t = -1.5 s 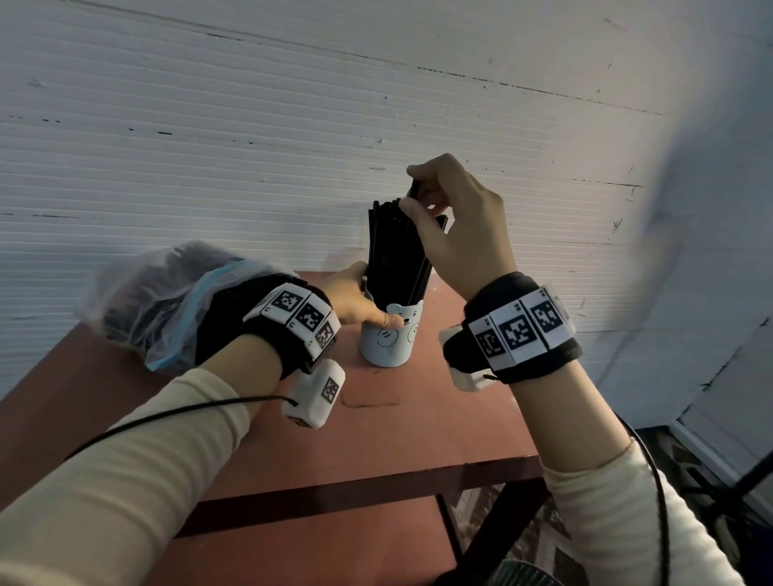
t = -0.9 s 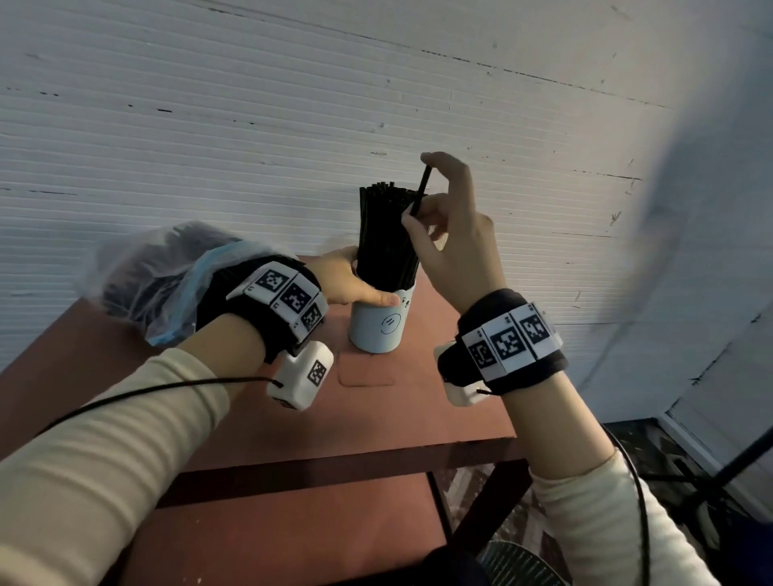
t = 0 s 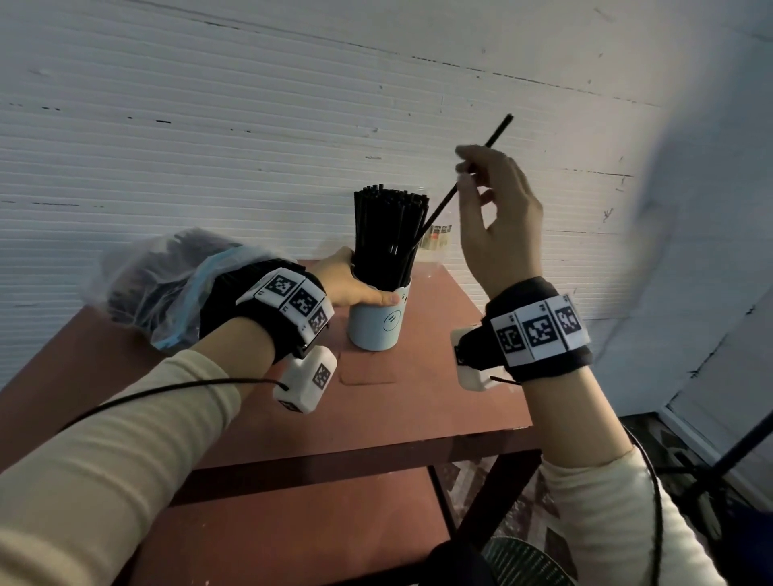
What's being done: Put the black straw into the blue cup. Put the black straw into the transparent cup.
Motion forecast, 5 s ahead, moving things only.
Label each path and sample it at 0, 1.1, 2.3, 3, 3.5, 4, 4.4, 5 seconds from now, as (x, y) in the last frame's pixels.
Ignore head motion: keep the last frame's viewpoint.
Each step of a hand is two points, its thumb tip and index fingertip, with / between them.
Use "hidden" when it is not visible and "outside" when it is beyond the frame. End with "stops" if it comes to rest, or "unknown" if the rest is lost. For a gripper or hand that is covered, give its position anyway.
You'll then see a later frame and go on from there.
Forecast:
light blue cup of black straws: (376, 321) (377, 320) (376, 319) (377, 319) (376, 315) (339, 285) (323, 256) (320, 248)
single black straw: (454, 191) (422, 203) (414, 227) (408, 246) hidden hidden hidden hidden
left hand: (408, 298)/(373, 267) (390, 299)/(375, 270) (394, 301)/(368, 264) (393, 301)/(374, 265) (349, 267)/(336, 229) (229, 284)/(249, 253) (230, 250)/(243, 239) (256, 234)/(268, 231)
right hand: (472, 183)/(462, 160) (398, 261)/(408, 275) (419, 200)/(421, 182) (417, 217)/(411, 204) (391, 251)/(435, 208) (335, 267)/(356, 251) (317, 241)/(346, 234) (360, 216)/(416, 212)

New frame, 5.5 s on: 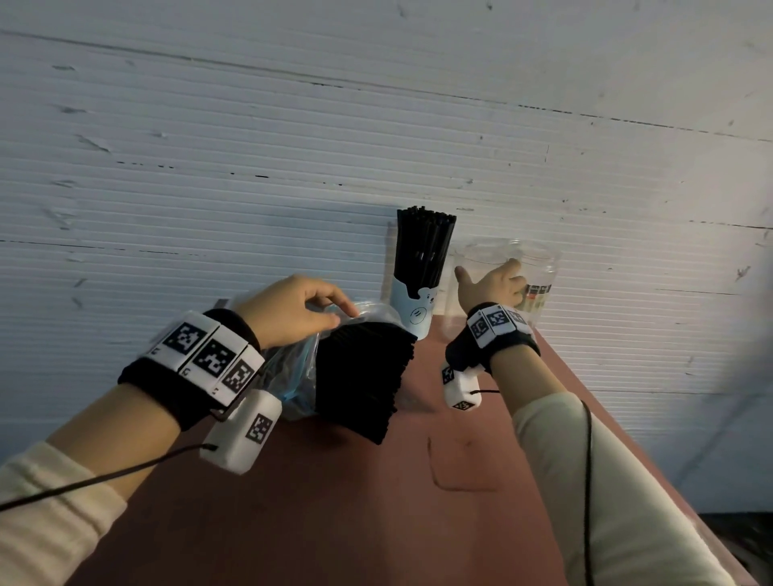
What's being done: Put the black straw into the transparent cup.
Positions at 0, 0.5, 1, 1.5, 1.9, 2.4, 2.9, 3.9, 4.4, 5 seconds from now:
transparent plastic cup: (476, 288) (475, 359) (486, 379) stops
bunch of black straws: hidden hidden hidden hidden (307, 340) (338, 365) (336, 352) (438, 280) (468, 404) (467, 372)
left hand: (343, 320)/(359, 316) (279, 359)/(325, 335) (275, 321)/(311, 298) (264, 308)/(311, 290) (278, 307)/(310, 284) (286, 334)/(315, 304) (288, 339)/(314, 301) (459, 277)/(437, 298) (504, 368)/(497, 383) (510, 371)/(484, 404)
right hand: (459, 268)/(512, 266) (470, 330)/(516, 298) (401, 312)/(410, 287) (294, 341)/(291, 319) (308, 344)/(298, 335) (330, 385)/(320, 352) (336, 361)/(314, 345) (510, 226)/(507, 164) (457, 301)/(441, 281) (470, 303)/(529, 187)

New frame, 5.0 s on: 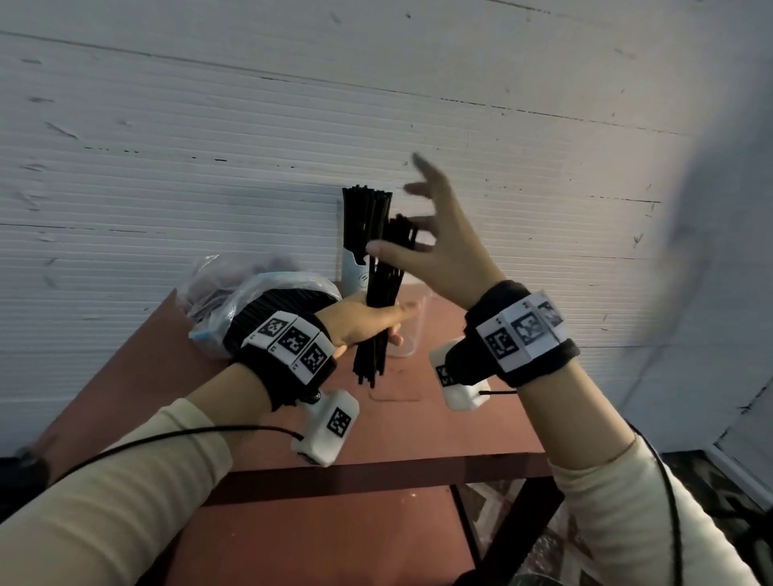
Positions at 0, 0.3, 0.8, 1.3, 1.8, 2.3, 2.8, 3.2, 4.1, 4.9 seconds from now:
transparent plastic cup: (411, 317) (411, 317) (405, 307) (400, 305) (389, 310) stops
bunch of black straws: (384, 301) (404, 278) (446, 185) (395, 279) (390, 272) stops
bunch of black straws: hidden hidden hidden hidden hidden hidden (261, 310) (265, 305) (336, 300) (398, 314)
left hand: (419, 301)/(398, 325) (444, 317)/(429, 322) (429, 281)/(388, 229) (426, 283)/(403, 253) (307, 244)/(322, 235) (247, 303)/(269, 286) (228, 270)/(261, 263) (225, 270)/(261, 261) (335, 339)/(342, 292) (432, 327)/(430, 314)
right hand: (372, 240)/(414, 157) (377, 265)/(376, 256) (431, 172)/(453, 183) (385, 239)/(410, 239) (334, 276)/(333, 275) (280, 316)/(279, 318) (256, 321)/(245, 298) (261, 311)/(248, 293) (345, 317)/(318, 306) (404, 221)/(384, 219)

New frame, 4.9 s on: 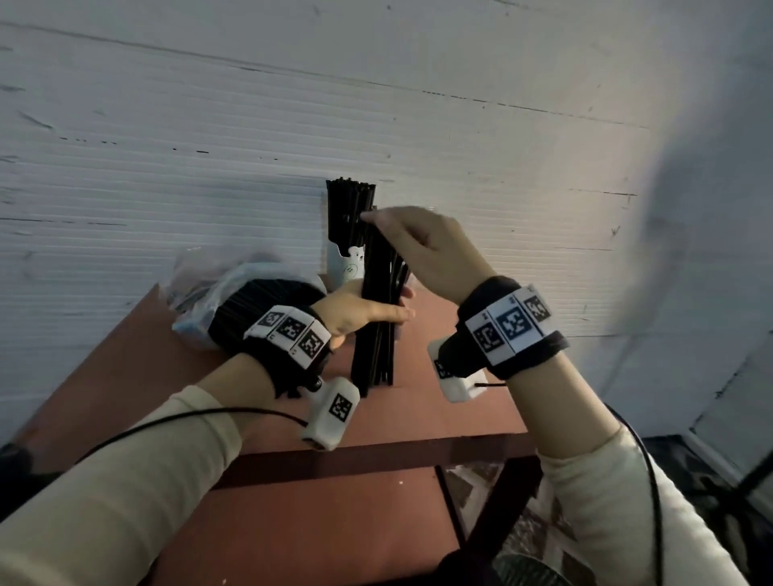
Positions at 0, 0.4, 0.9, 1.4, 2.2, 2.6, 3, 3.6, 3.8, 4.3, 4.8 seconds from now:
transparent plastic cup: (369, 296) (369, 296) (369, 296) (369, 296) (383, 286) (387, 294) (386, 294) (387, 294) (386, 295) (370, 293) (370, 293)
bunch of black straws: (380, 302) (384, 305) (378, 304) (373, 300) (447, 158) (414, 195) (391, 250) (385, 259) stops
left hand: (414, 315)/(412, 302) (417, 328)/(411, 321) (420, 328)/(406, 332) (405, 308)/(397, 331) (423, 254)/(363, 191) (408, 280)/(375, 237) (400, 280)/(389, 244) (407, 282)/(393, 246) (404, 281)/(390, 241) (284, 248)/(288, 229) (226, 291)/(244, 275)
right hand: (383, 210)/(364, 209) (369, 246)/(361, 205) (369, 253)/(363, 228) (371, 244)/(377, 201) (428, 139)/(439, 141) (395, 176)/(408, 180) (376, 219)/(394, 222) (412, 176)/(395, 164) (390, 213)/(376, 212) (315, 240)/(320, 237) (254, 303)/(257, 310)

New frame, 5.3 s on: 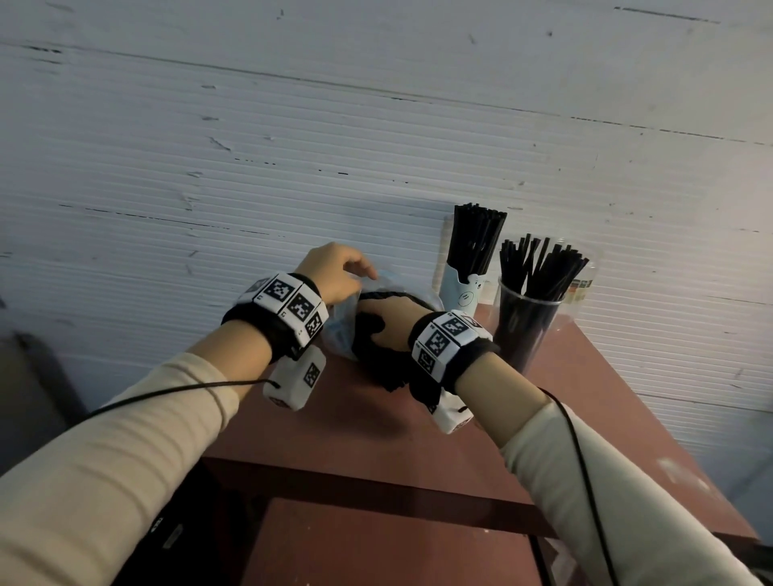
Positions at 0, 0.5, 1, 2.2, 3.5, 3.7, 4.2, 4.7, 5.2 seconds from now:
transparent plastic cup: (523, 330) (523, 330) (523, 330) (523, 330) (530, 337) (529, 336) (530, 334) (528, 336) (536, 341)
bunch of black straws: (370, 323) (382, 318) (427, 328) (497, 350) (618, 199) (585, 221) (532, 303) (532, 303) hidden
left hand: (355, 282)/(374, 278) (350, 285)/(375, 280) (420, 357)/(434, 312) (531, 382)/(523, 380) (559, 319)/(504, 252) (551, 318)/(523, 276) (553, 319)/(534, 278) (560, 320)/(521, 271) (409, 285)/(419, 272)
right hand: (372, 335)/(356, 309) (384, 327)/(363, 314) (444, 350)/(415, 334) (495, 291)/(487, 267) (601, 172)/(611, 173) (573, 195)/(598, 194) (553, 221)/(580, 183) (529, 251)/(515, 233) (447, 267)/(442, 262)

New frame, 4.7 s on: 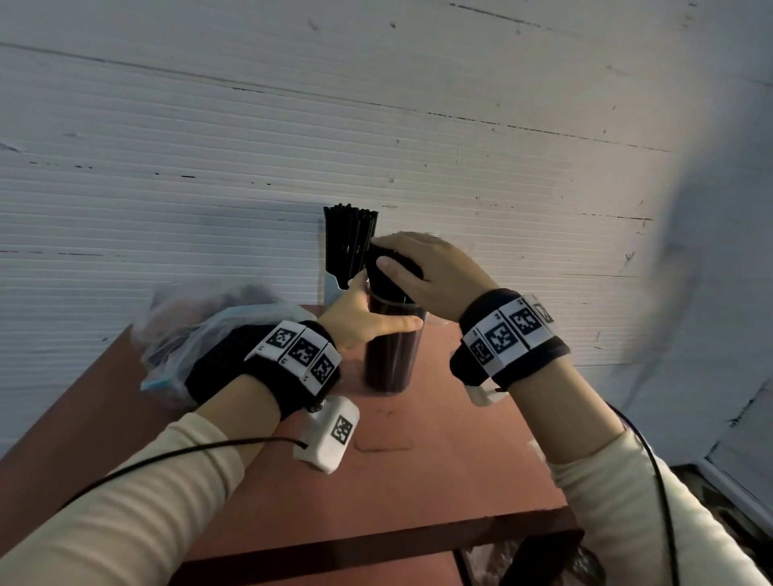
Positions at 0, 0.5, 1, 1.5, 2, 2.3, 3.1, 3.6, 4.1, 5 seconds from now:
transparent plastic cup: (393, 346) (375, 360) (375, 360) (375, 360) (375, 360) (375, 360) (375, 360) (375, 360) (375, 360) hidden
bunch of black straws: hidden hidden (226, 362) (231, 358) (246, 353) (269, 356) (353, 302) (355, 344) (345, 360) (375, 354)
left hand: (426, 322)/(391, 273) (250, 307)/(264, 289) (199, 336)/(232, 321) (197, 326)/(226, 307) (209, 349)/(234, 312) (263, 394)/(283, 331) (396, 312)/(380, 324) (392, 338)/(392, 339) (387, 378)/(381, 370) (398, 412)/(391, 419)
right hand: (382, 254)/(372, 234) (291, 282)/(287, 276) (214, 367)/(221, 351) (236, 367)/(225, 345) (254, 374)/(218, 356) (287, 384)/(250, 365) (359, 205)/(347, 176) (333, 284)/(325, 238) (337, 298)/(327, 266) (329, 392)/(324, 328)

